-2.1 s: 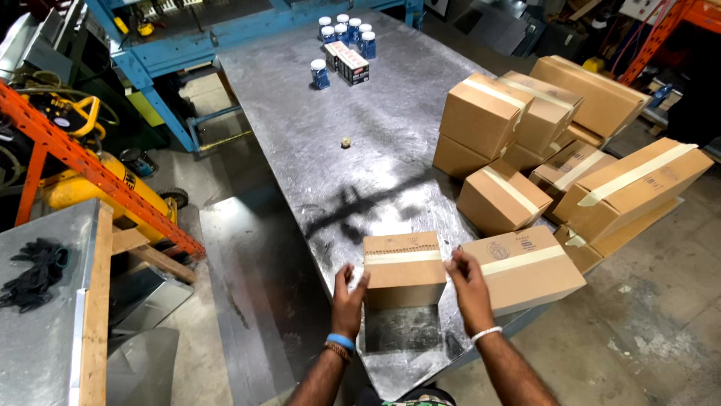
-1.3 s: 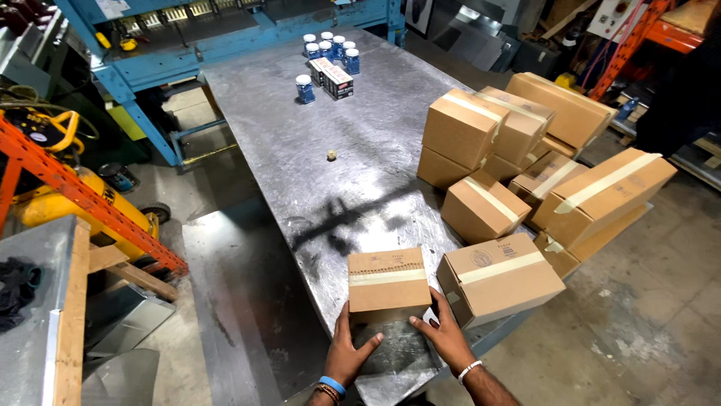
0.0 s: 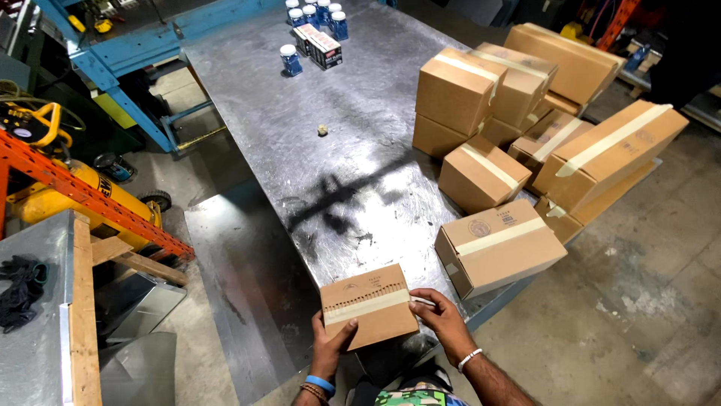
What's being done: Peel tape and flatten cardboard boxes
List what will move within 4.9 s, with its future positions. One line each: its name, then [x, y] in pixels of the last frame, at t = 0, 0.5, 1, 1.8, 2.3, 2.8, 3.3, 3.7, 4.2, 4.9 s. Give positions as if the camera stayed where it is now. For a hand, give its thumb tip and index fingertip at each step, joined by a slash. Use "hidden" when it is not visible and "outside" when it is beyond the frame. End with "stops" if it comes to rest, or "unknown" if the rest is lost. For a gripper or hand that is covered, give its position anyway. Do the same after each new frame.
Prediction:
small cardboard box: [367, 307] [366, 309] [370, 307] [380, 300] [385, 301] [392, 311] [402, 278] [385, 259] [378, 250] [357, 215]
masking tape strip: [367, 307] [365, 308] [370, 306] [398, 297] [395, 290] [378, 306] [348, 315] [305, 330] [364, 370] [363, 363]
left hand: [353, 321]/[331, 309] [347, 322]/[330, 310] [353, 319]/[334, 308] [394, 316]/[386, 280] [394, 319]/[388, 283] [374, 349]/[371, 300] [392, 321]/[377, 288] [374, 279]/[356, 251] [363, 282]/[340, 265] [312, 205]/[309, 208]
right hand: [412, 305]/[410, 296] [413, 300]/[416, 298] [418, 291]/[417, 297] [422, 287]/[431, 299] [420, 273]/[429, 285] [398, 277]/[417, 285] [347, 312]/[364, 309] [328, 331]/[354, 331] [397, 332]/[414, 338] [406, 324]/[415, 333]

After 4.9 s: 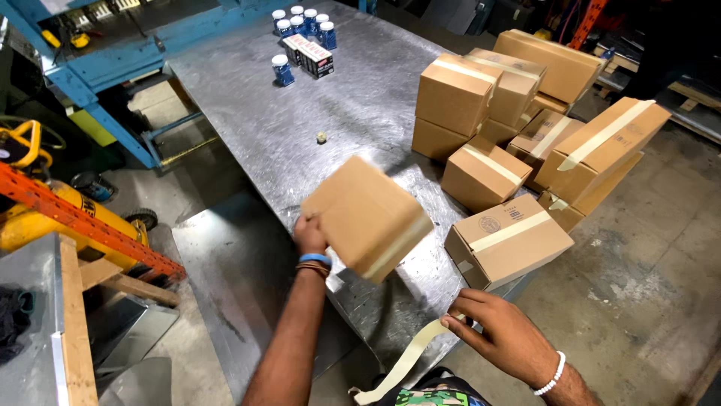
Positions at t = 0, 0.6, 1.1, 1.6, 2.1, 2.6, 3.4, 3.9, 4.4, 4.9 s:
small cardboard box: [366, 219] [375, 222] [382, 225] stops
masking tape strip: [403, 363] [405, 356] [386, 356] [357, 337] [328, 379] [346, 372] [362, 371] [403, 376] [420, 395] [422, 398]
left hand: [321, 212]/[319, 215] [337, 222]/[337, 220] [384, 303]/[396, 302] [356, 368]/[351, 346] [341, 373]/[344, 368] [339, 379]/[338, 382] [358, 383]/[357, 385] [404, 391]/[403, 391] [427, 404]/outside [427, 402]/outside
right hand: [443, 320]/[451, 329] [442, 313]/[449, 321] [416, 314]/[422, 311] [380, 325]/[389, 323] [339, 366]/[354, 363] [366, 355]/[373, 352] [379, 351]/[385, 347] [398, 350]/[407, 345] [404, 382]/[407, 371] [405, 381]/[405, 368]

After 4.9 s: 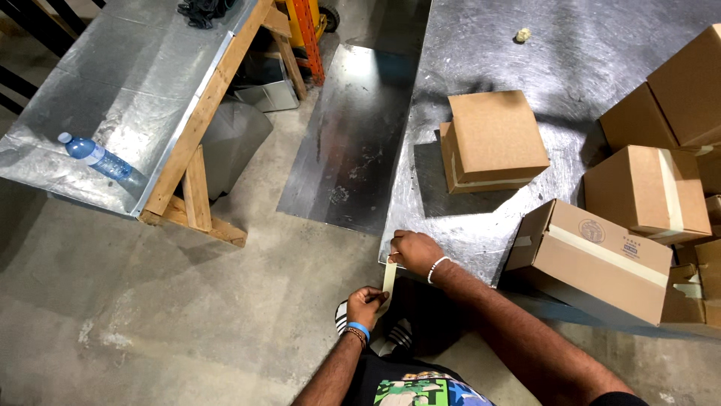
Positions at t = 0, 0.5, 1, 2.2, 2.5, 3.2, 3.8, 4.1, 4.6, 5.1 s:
small cardboard box: [493, 141] [493, 141] [493, 141] [498, 146] [473, 167] [434, 202] [448, 197] [445, 184] [463, 181] [466, 155]
masking tape strip: [491, 184] [491, 184] [491, 184] hidden hidden [425, 256] [444, 229] [440, 210] [454, 195] [489, 177]
left hand: [389, 292]/[385, 293] [394, 288]/[387, 284] [388, 289]/[391, 278] [366, 254]/[361, 254] [424, 184]/[403, 178] [369, 216]/[387, 205] [406, 196]/[414, 195] [417, 167]/[396, 169] [431, 226]/[454, 153] [443, 193]/[474, 131]
right hand: [389, 260]/[398, 254] [392, 254]/[410, 240] [401, 279]/[390, 273] [527, 160]/[556, 161] [484, 197]/[517, 200] [491, 246]/[491, 230] [535, 226]/[529, 223] [496, 210]/[499, 206] [513, 195]/[516, 200] [553, 175]/[556, 180]

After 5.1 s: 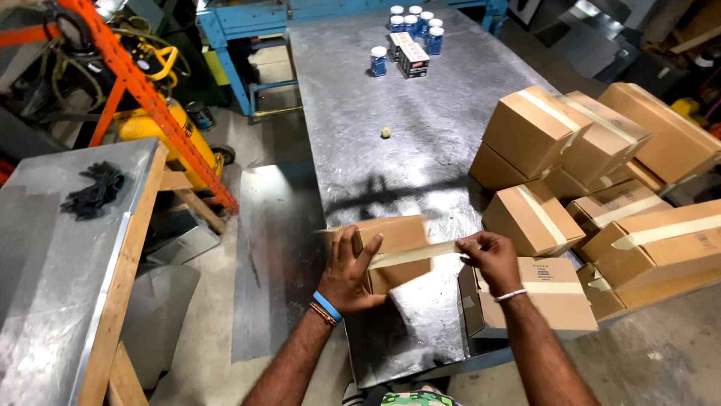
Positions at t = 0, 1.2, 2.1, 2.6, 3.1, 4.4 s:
small cardboard box: [385, 253] [391, 229] stops
masking tape strip: [413, 254] [468, 353] outside outside outside outside
left hand: [381, 295]/[381, 238] [433, 306]/[434, 290] outside outside outside [394, 403]/[388, 403]
right hand: [457, 243]/[461, 245] [475, 321]/[479, 321] [405, 378]/[390, 357] [379, 374]/[375, 368] [375, 370]/[372, 367] [391, 394]/[378, 389]

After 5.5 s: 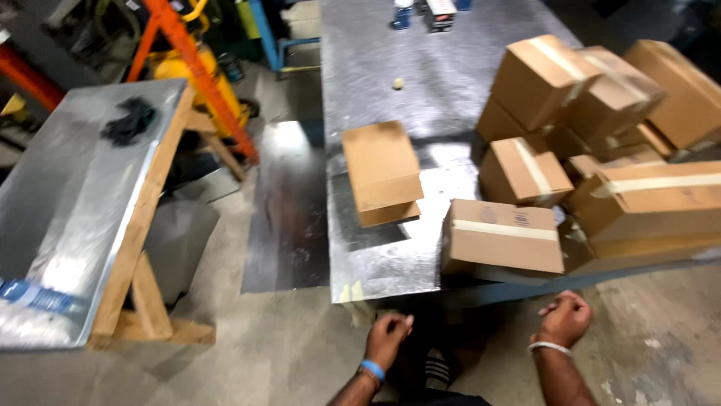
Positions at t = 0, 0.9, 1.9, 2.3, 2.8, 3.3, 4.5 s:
rectangular cardboard box with printed stamps: [502, 239] [439, 269] [444, 250] [450, 241] [447, 242] [449, 231] [452, 227]
long masking tape strip: [504, 230] [459, 276] [451, 241] [451, 234] [453, 229] [500, 177] [389, 318]
left hand: [409, 319]/[407, 325] [408, 286]/[389, 262] [413, 232]/[410, 231] [428, 237]/[420, 208] [427, 252]/[424, 216] [432, 236]/[419, 207] [390, 326]/[387, 327]
right hand: [561, 294]/[561, 290] [507, 280]/[505, 248] [502, 228]/[502, 230] [495, 228]/[497, 236] [510, 219]/[512, 225] [503, 206]/[510, 211] [378, 288]/[380, 285]

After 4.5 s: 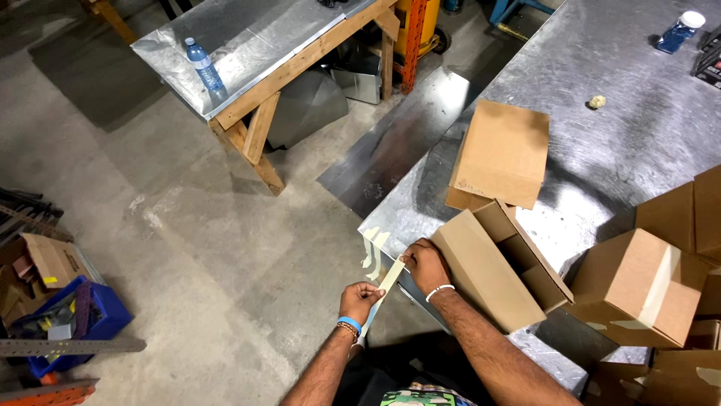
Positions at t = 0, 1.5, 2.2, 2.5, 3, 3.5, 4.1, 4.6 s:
rectangular cardboard box with printed stamps: [500, 266] [500, 266] [509, 269] [551, 266] [481, 264] [455, 237] [445, 227] [448, 217]
long masking tape strip: [386, 284] [398, 256] [398, 256] hidden hidden hidden hidden hidden
left hand: [385, 293]/[382, 292] [361, 308]/[364, 303] [452, 257]/[451, 227] [453, 287]/[439, 224] [396, 260]/[401, 239] [379, 234]/[391, 218] [370, 217]/[384, 198] [368, 216]/[384, 194]
right hand: [401, 258]/[404, 257] [387, 308]/[391, 291] [490, 348]/[537, 323] [563, 352]/[597, 308] [543, 322]/[570, 282] [533, 275]/[548, 246] [522, 271]/[531, 251] [525, 271]/[533, 264]

